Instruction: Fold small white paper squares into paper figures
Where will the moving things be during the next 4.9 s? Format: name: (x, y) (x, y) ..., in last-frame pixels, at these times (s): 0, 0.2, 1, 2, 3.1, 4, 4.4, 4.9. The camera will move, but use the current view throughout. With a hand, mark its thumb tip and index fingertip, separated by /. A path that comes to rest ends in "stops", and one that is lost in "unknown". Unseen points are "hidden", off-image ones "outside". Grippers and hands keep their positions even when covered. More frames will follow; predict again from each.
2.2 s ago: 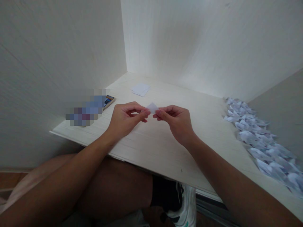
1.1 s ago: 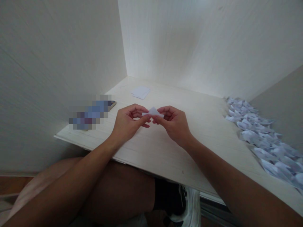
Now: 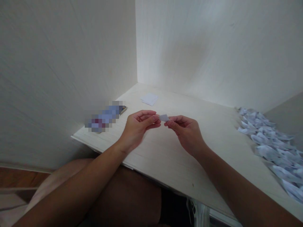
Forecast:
small folded white paper: (164, 118) (163, 118) (161, 133) (161, 128) (158, 133) (157, 138) (156, 141) (155, 139)
left hand: (159, 115)/(156, 114) (158, 114)/(157, 116) (158, 133)/(156, 128) (158, 126)/(156, 123) (154, 130)/(152, 132) (152, 137)/(151, 137) (153, 138)/(152, 139) (153, 135)/(150, 139)
right hand: (166, 121)/(168, 121) (167, 121)/(169, 120) (166, 134)/(168, 128) (164, 126)/(165, 123) (162, 133)/(161, 133) (161, 138)/(159, 139) (161, 142)/(160, 142) (159, 139)/(162, 142)

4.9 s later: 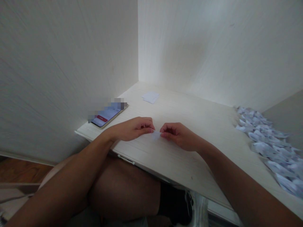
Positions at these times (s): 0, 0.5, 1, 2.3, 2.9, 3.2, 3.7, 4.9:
small folded white paper: (156, 134) (161, 134) (165, 124) (174, 129) (174, 130) (173, 128) (175, 127) (164, 118)
left hand: (155, 131)/(151, 135) (161, 129)/(158, 136) (164, 114)/(161, 122) (172, 125)/(174, 128) (172, 127)/(171, 129) (172, 124)/(168, 129) (172, 127)/(170, 127) (167, 120)/(162, 115)
right hand: (160, 134)/(163, 138) (164, 130)/(167, 138) (170, 122)/(168, 128) (174, 118)/(170, 123) (172, 121)/(171, 125) (169, 120)/(170, 123) (169, 115)/(173, 120) (163, 120)/(164, 122)

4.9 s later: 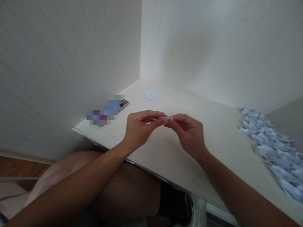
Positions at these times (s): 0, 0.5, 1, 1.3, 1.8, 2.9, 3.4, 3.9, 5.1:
small folded white paper: (167, 118) (166, 123) (164, 125) (164, 125) (165, 123) (170, 122) (165, 116) (166, 115) (167, 118)
left hand: (170, 120)/(165, 115) (168, 121)/(166, 118) (166, 121)/(168, 120) (165, 121)/(168, 120) (165, 120)/(166, 116) (167, 120)/(168, 118) (166, 119)/(164, 109) (168, 120)/(165, 109) (169, 124)/(167, 115)
right hand: (166, 120)/(167, 122) (167, 120)/(168, 124) (166, 121)/(167, 127) (166, 121)/(167, 127) (165, 122)/(168, 130) (161, 126)/(161, 128) (164, 122)/(168, 120) (166, 122)/(168, 108) (167, 124)/(167, 120)

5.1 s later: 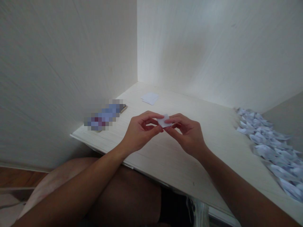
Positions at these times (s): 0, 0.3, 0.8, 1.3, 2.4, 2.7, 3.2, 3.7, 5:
left hand: (166, 127)/(164, 119) (164, 126)/(164, 121) (163, 124)/(164, 122) (164, 122)/(163, 121) (166, 121)/(159, 116) (167, 122)/(161, 118) (166, 123)/(160, 118) (162, 121)/(160, 119) (162, 123)/(162, 115)
right hand: (165, 127)/(164, 123) (166, 125)/(164, 124) (168, 122)/(167, 123) (165, 122)/(168, 124) (164, 123)/(171, 119) (163, 124)/(169, 121) (163, 124)/(168, 120) (166, 124)/(167, 122) (167, 124)/(170, 121)

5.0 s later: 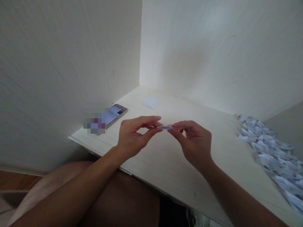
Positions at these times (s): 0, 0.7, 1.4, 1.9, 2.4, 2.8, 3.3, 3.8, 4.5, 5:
left hand: (162, 129)/(163, 120) (167, 133)/(161, 126) (166, 135)/(165, 124) (168, 134)/(166, 128) (166, 136)/(167, 126) (164, 133)/(164, 125) (165, 133)/(165, 125) (165, 129)/(166, 124) (165, 126)/(164, 121) (165, 126)/(164, 121)
right hand: (168, 130)/(171, 126) (165, 132)/(168, 126) (168, 129)/(173, 124) (164, 131)/(166, 131) (161, 132)/(165, 129) (162, 132)/(162, 127) (164, 130)/(164, 126) (165, 128)/(165, 128) (165, 129)/(165, 126) (167, 127)/(164, 124)

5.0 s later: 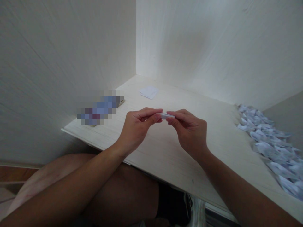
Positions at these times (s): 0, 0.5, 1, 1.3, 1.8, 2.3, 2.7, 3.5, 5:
left hand: (164, 115)/(163, 110) (163, 112)/(162, 109) (163, 113)/(165, 110) (163, 112)/(165, 111) (162, 112)/(164, 110) (162, 111)/(163, 109) (162, 112)/(163, 109) (163, 113)/(165, 112) (163, 117)/(162, 118)
right hand: (167, 117)/(164, 113) (166, 118)/(163, 114) (167, 118)/(164, 113) (167, 118)/(164, 115) (167, 117)/(166, 113) (169, 115)/(167, 115) (170, 115)/(168, 115) (168, 117)/(167, 118) (163, 120)/(163, 122)

